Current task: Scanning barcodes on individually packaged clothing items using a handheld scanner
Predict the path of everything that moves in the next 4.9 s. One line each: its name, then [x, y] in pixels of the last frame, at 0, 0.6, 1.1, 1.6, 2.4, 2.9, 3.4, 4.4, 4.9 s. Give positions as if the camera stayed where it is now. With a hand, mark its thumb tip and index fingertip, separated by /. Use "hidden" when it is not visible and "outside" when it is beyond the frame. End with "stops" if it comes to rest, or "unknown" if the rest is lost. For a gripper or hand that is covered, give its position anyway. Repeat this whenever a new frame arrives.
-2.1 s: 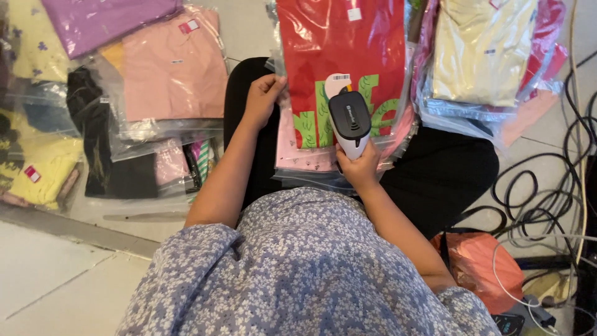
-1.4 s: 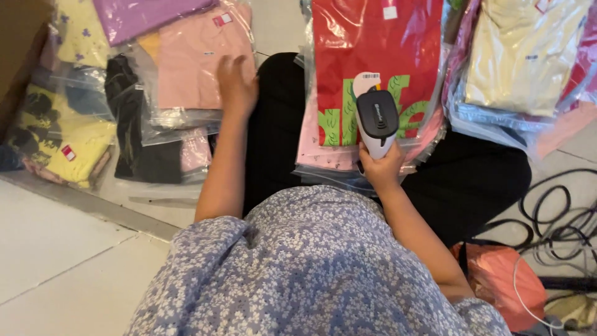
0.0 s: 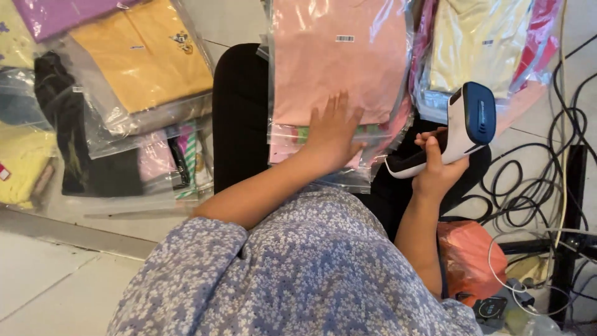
black and white barcode scanner: [464, 126] [378, 113] [363, 115] [362, 115] [359, 114] [357, 114] [357, 112] [362, 114] [362, 115]
peach shirt in clear bag: [340, 58] [355, 63] [356, 69] [354, 73] [347, 75] stops
left hand: [360, 142]/[361, 104] [339, 106]/[342, 74] [303, 79]/[289, 78] [294, 80]/[285, 84] stops
right hand: [430, 136]/[439, 130] [360, 137]/[373, 127] [351, 139]/[362, 127] [351, 139]/[362, 128] stops

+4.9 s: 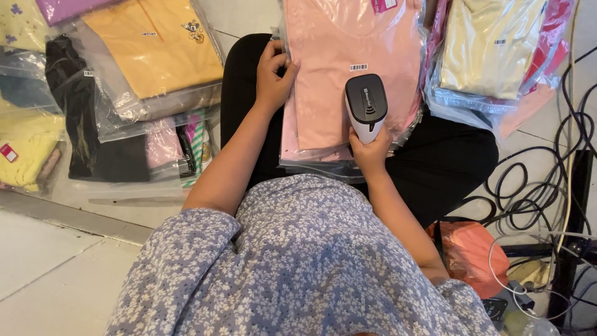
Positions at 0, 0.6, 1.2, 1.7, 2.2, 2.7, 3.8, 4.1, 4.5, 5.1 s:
black and white barcode scanner: [367, 106] [365, 105] [366, 105] [371, 104] [378, 103] [501, 126] [369, 113] [371, 113] stops
orange-yellow cartoon shirt in clear bag: [157, 43] [157, 43] [157, 43] [159, 47] [166, 45] [360, 54] [363, 63] [363, 69] stops
left hand: [297, 64]/[288, 76] [297, 64]/[288, 75] [200, 42]/[175, 18] [205, 66]/[185, 39] [155, 30]/[170, 31] [381, 130]/[381, 85] [289, 59]/[279, 57] [293, 63]/[286, 67] [294, 66]/[287, 69] [295, 69]/[288, 71]
right hand: [354, 131]/[363, 122] [352, 130]/[362, 121] [353, 130]/[363, 120] [356, 128]/[366, 119] [361, 127]/[372, 117] [461, 135]/[485, 123] [350, 137]/[365, 129] [354, 136]/[367, 128] stops

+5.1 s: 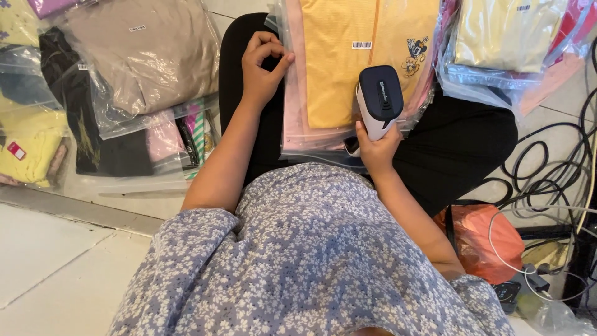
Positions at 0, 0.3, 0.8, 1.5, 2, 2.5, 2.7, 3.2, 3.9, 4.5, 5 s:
black and white barcode scanner: [379, 101] [378, 101] [377, 103] [368, 107] [364, 111] [366, 111] [380, 110] [412, 110] [469, 115] [391, 104] [395, 103]
beige garment in clear bag: [146, 57] [146, 57] [146, 57] [146, 57] [146, 57] [145, 53] [139, 56] [144, 42] [345, 52] [350, 33] [349, 37]
left hand: [294, 57]/[286, 59] [291, 56]/[284, 61] [293, 64]/[281, 72] [294, 66]/[279, 74] [180, 52]/[156, 40] [194, 76]/[179, 43] [173, 53]/[165, 42] [134, 13]/[129, 11] [376, 125]/[386, 84] [288, 42]/[273, 31] [267, 42]/[263, 53]
right hand: [360, 123]/[373, 114] [359, 124]/[373, 115] [357, 129]/[368, 118] [350, 133]/[363, 121] [352, 139]/[363, 127] [352, 138]/[361, 125] [364, 137]/[369, 121] [388, 137]/[395, 120] [438, 141]/[457, 110] [375, 132]/[386, 120] [377, 130]/[389, 121]

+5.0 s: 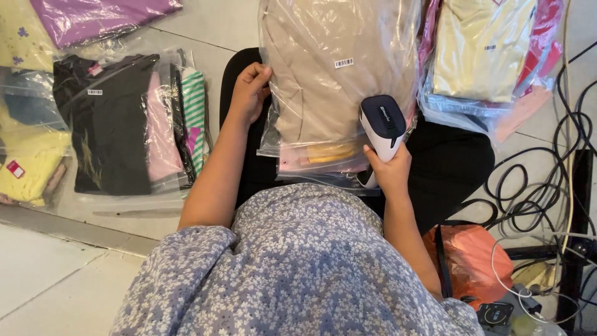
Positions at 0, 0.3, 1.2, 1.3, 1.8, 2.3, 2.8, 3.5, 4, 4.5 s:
black and white barcode scanner: [383, 125] [385, 125] [363, 118] [363, 119] [353, 111] [352, 107] [347, 107] [348, 108] stops
left hand: [267, 71]/[263, 80] [265, 66]/[263, 73] [268, 70]/[266, 77] [268, 70]/[267, 75] [265, 70]/[271, 72] [277, 70]/[279, 67] [278, 68]/[282, 67] [290, 66]/[293, 70] [272, 73]/[278, 61] [276, 75]/[279, 60]
right hand: [368, 149]/[379, 141] [369, 149]/[382, 138] [348, 142]/[362, 133] [347, 142]/[360, 134] [341, 137]/[355, 126] [338, 137]/[351, 124] stops

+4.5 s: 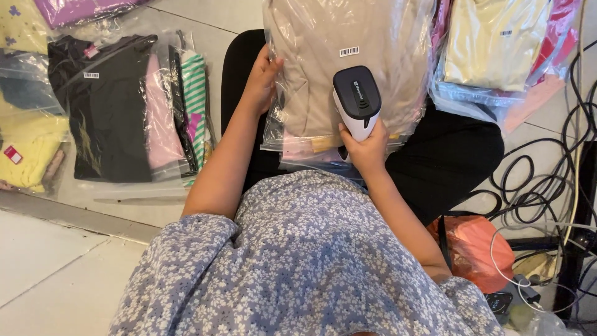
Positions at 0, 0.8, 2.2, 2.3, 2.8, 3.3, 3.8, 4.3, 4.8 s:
black and white barcode scanner: [357, 101] [359, 103] [356, 106] [357, 106] [359, 106] [362, 105] [360, 106] [371, 106] [523, 138]
black shirt in clear bag: [106, 109] [106, 109] [106, 109] [106, 109] [106, 109] [106, 109] [103, 113] [182, 55] [348, 43]
left hand: [283, 60]/[285, 44] [278, 50]/[294, 45] [285, 52]/[290, 51] [285, 52]/[290, 51] [274, 52]/[277, 38] [159, 115]/[114, 81] [138, 107]/[124, 87] [135, 51]/[152, 47] [407, 114]/[406, 61]
right hand: [343, 128]/[357, 116] [344, 128]/[359, 117] [343, 132]/[358, 117] [344, 132]/[358, 117] [347, 131]/[361, 119] [347, 129]/[361, 120] [347, 133]/[363, 118] [354, 134]/[369, 117] [487, 161]/[508, 133]

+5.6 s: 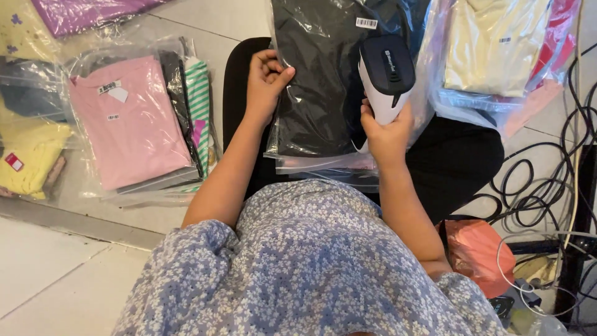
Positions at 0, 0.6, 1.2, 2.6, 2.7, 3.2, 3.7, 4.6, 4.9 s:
black and white barcode scanner: [386, 77] [371, 87] [371, 89] [371, 88] [370, 89] [370, 89] [373, 90] stops
right hand: [368, 111]/[381, 92] [357, 117]/[372, 104] [356, 117]/[370, 104] [354, 118]/[367, 105] [354, 118]/[367, 105] [354, 118]/[367, 104] [358, 118]/[370, 103] stops

